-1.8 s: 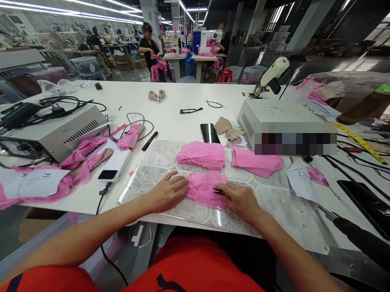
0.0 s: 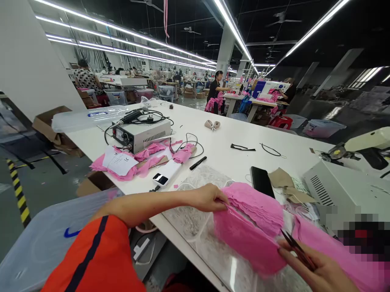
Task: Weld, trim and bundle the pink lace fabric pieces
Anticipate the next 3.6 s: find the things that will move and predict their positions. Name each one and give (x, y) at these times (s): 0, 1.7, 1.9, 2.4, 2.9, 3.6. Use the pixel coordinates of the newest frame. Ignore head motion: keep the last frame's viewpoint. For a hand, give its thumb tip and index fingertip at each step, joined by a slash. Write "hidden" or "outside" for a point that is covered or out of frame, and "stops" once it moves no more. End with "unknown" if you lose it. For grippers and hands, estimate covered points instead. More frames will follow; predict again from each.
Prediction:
layered pink lace piece: (247, 239) (205, 156) stops
orange thread snips: (299, 250) (236, 168) stops
white paper pattern: outside outside outside outside outside (310, 262)
right hand: (277, 248)/(274, 248) (242, 169)/(243, 164) (270, 179)/(265, 176) (309, 237)/(301, 232) (353, 271)/(338, 249) outside/(333, 272)

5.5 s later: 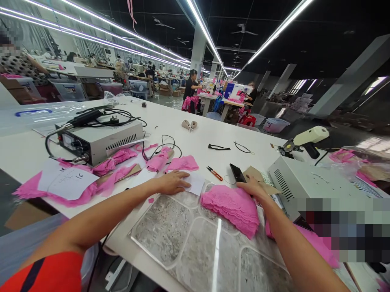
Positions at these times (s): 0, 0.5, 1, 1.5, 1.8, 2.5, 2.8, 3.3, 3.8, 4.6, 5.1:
orange thread snips: (215, 174) (215, 174) (215, 174) (215, 174) (215, 174) (207, 172) (275, 191) (359, 263) (364, 268) (375, 282) (375, 282)
white paper pattern: (193, 184) (192, 184) (184, 183) (188, 177) (189, 178) (193, 179) (196, 178) (195, 180) (198, 186) stops
black smartphone: (238, 174) (211, 172) (191, 176) (233, 171) (231, 169) (242, 178) stops
left hand: (184, 191)/(191, 188) (184, 190)/(190, 191) (180, 189)/(183, 189) (184, 183)/(185, 183) (185, 182)/(184, 187) (187, 187)/(184, 181) (189, 183)/(188, 175) (189, 183)/(189, 175) (190, 177)/(191, 175) (173, 169)/(176, 171) (215, 198)/(216, 201)
right hand: (238, 183)/(244, 175) (222, 183)/(220, 168) (202, 190)/(195, 172) (240, 183)/(240, 168) (229, 176)/(227, 173) (209, 177)/(206, 175) (276, 201)/(274, 197) (369, 274)/(379, 277) unknown

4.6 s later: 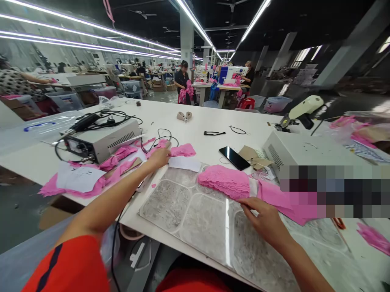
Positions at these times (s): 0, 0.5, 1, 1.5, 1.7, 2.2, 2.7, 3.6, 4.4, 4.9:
sheer pink lace piece: hidden hidden hidden hidden hidden hidden (232, 182) (236, 193) (228, 247) (230, 249)
sheer pink lace piece: hidden hidden hidden hidden hidden hidden hidden (239, 192) (261, 263) (258, 231)
left hand: (169, 157)/(173, 158) (208, 176)/(210, 179) (206, 170)/(207, 175) (207, 179)/(207, 181) (213, 186)/(213, 180) (216, 182)/(215, 180) (214, 185)/(218, 182) (218, 172)/(228, 171) (223, 181)/(228, 178) (218, 227)/(219, 227)
right hand: (244, 204)/(237, 202) (241, 182)/(236, 180) (241, 177)/(238, 178) (240, 187)/(236, 188) (239, 186)/(234, 186) (245, 190)/(240, 191) (249, 197)/(244, 198) (247, 190)/(245, 192) (261, 234)/(261, 241) (270, 214)/(268, 211)

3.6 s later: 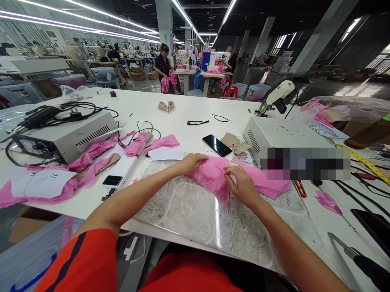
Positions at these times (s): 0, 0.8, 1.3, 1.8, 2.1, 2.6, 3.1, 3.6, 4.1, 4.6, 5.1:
sheer pink lace piece: (216, 180) (207, 231) (211, 231) (209, 222) (194, 216) (190, 212) (191, 209) (192, 203) stops
sheer pink lace piece: (219, 178) (237, 238) (237, 211) (248, 213) stops
left hand: (200, 161)/(209, 160) (204, 170)/(209, 167) (200, 214)/(201, 214) (200, 208)/(196, 205) (178, 197)/(174, 197) (176, 192)/(175, 194) (177, 187)/(177, 189) (166, 206)/(169, 213) (189, 223)/(199, 222) (187, 225)/(198, 223) (186, 225)/(198, 222)
right hand: (226, 175)/(224, 178) (236, 214)/(236, 220) (246, 195)/(245, 192) (218, 225)/(221, 237) (212, 213)/(213, 216) (210, 204)/(207, 208) (207, 197)/(205, 199) (212, 218)/(204, 220) (203, 217)/(201, 221) stops

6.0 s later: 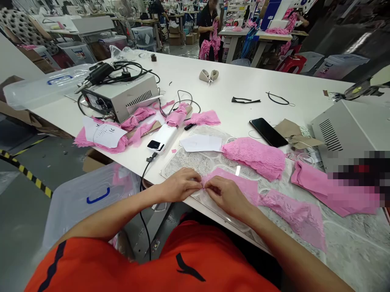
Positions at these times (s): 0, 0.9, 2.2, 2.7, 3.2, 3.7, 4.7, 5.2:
sheer pink lace piece: (232, 183) (234, 184) (253, 192) (253, 192) (259, 195) (263, 194) (311, 205) (311, 205)
sheer pink lace piece: (295, 217) (295, 217) (295, 217) (295, 217) (295, 217) (295, 217) (295, 211) (298, 203)
left hand: (200, 189)/(203, 190) (198, 185)/(202, 188) (216, 193)/(228, 191) (216, 192)/(227, 190) (217, 191)/(228, 190) (217, 191)/(228, 190) (282, 189)/(274, 190) (310, 196)/(306, 195)
right hand: (209, 189)/(206, 191) (247, 230)/(249, 238) (238, 176)/(235, 178) (234, 178)/(231, 180) (240, 182)/(235, 179) (264, 199)/(256, 200) (337, 222)/(324, 212) (306, 202)/(302, 202)

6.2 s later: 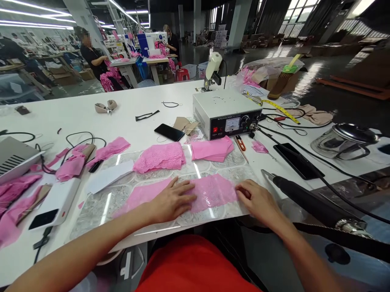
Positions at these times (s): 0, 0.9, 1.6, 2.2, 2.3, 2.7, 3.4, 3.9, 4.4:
plain pink fabric piece: hidden (208, 150) (209, 150) (216, 186) (216, 186) (216, 187) (216, 187) (214, 190) (214, 190)
left hand: (190, 204)/(197, 198) (198, 153)/(197, 155) (200, 148)/(196, 151) (199, 196)/(198, 201) (198, 196)/(197, 202) (197, 196)/(198, 202) (195, 198)/(196, 202) (194, 159)/(196, 156) (196, 149)/(195, 152)
right hand: (238, 190)/(235, 190) (217, 150)/(214, 150) (221, 150)/(217, 150) (236, 191)/(228, 193) (236, 191)/(228, 192) (239, 189)/(232, 189) (233, 175)/(232, 173) (227, 161)/(224, 160) (220, 146)/(216, 144)

